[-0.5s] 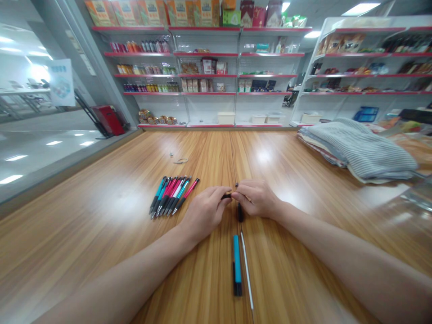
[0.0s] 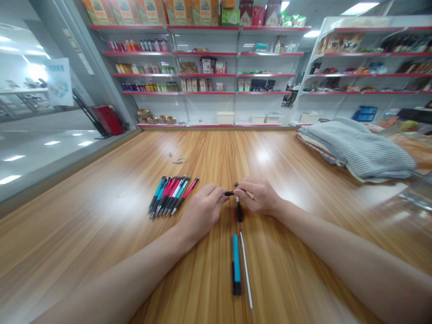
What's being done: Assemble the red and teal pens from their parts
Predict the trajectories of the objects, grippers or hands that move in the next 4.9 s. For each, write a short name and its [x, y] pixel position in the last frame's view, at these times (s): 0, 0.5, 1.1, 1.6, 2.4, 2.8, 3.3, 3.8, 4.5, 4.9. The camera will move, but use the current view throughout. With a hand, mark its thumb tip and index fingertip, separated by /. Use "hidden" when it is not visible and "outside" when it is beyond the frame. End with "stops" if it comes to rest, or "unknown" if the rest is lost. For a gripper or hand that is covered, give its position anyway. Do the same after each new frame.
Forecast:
red pen barrel with refill: hidden hidden hidden hidden hidden hidden hidden hidden [218, 203] [225, 194]
right hand: [237, 193]/[240, 197] [238, 192]/[244, 199] [237, 193]/[239, 198] [239, 192]/[238, 193] [241, 192]/[234, 176] [240, 194]/[234, 174] [238, 197]/[233, 174] [237, 194]/[229, 184] [240, 195]/[228, 188] [241, 195]/[228, 190]

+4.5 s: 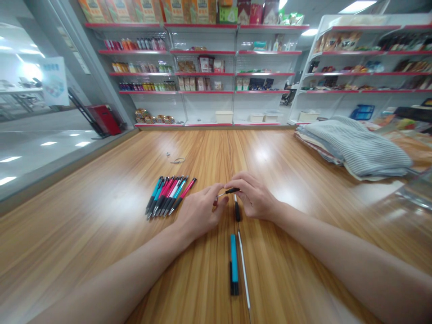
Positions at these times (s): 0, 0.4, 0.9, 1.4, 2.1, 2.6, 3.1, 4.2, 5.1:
black pen grip section: [232, 190] [231, 190] [234, 192] [243, 191] [250, 207] [250, 212] [252, 213] [246, 212] [243, 213]
red pen barrel with refill: [216, 202] [223, 193] [226, 198] stops
left hand: [225, 199]/[226, 189] [219, 200]/[223, 201] [225, 200]/[218, 208] stops
right hand: [237, 195]/[225, 188] [239, 194]/[226, 190] [238, 194]/[230, 193] [240, 187]/[241, 187] [249, 213]/[241, 203] [250, 212]/[244, 205] [252, 212]/[246, 214] [250, 210]/[244, 210] [249, 211]/[241, 211]

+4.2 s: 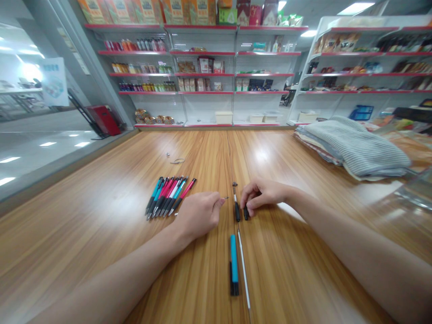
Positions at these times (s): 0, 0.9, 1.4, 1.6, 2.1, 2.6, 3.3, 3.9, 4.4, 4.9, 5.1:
black pen grip section: [246, 212] [243, 214] [242, 213] [242, 212] [242, 212] [242, 212] [242, 212] [243, 214] [255, 216] [259, 211] [250, 207]
red pen barrel with refill: [225, 199] [225, 199] [225, 199] [226, 201] [231, 211] stops
left hand: [223, 200]/[216, 209] [223, 200]/[215, 209] [223, 201]/[215, 210] [224, 204]/[217, 211] [229, 214]/[229, 217] stops
right hand: [250, 210]/[243, 211] [249, 212]/[241, 211] [248, 211]/[245, 207] [247, 210]/[247, 205] [245, 210]/[247, 205] [244, 210]/[247, 205] [245, 210]/[247, 205] [248, 211]/[243, 208] [247, 213]/[248, 211] [255, 211]/[248, 207] [256, 206]/[253, 203]

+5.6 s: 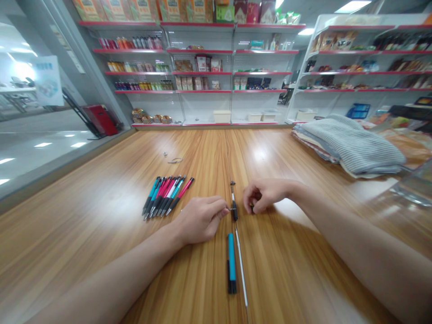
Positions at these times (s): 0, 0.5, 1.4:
black pen grip section: [252, 206] [248, 213] [245, 211]

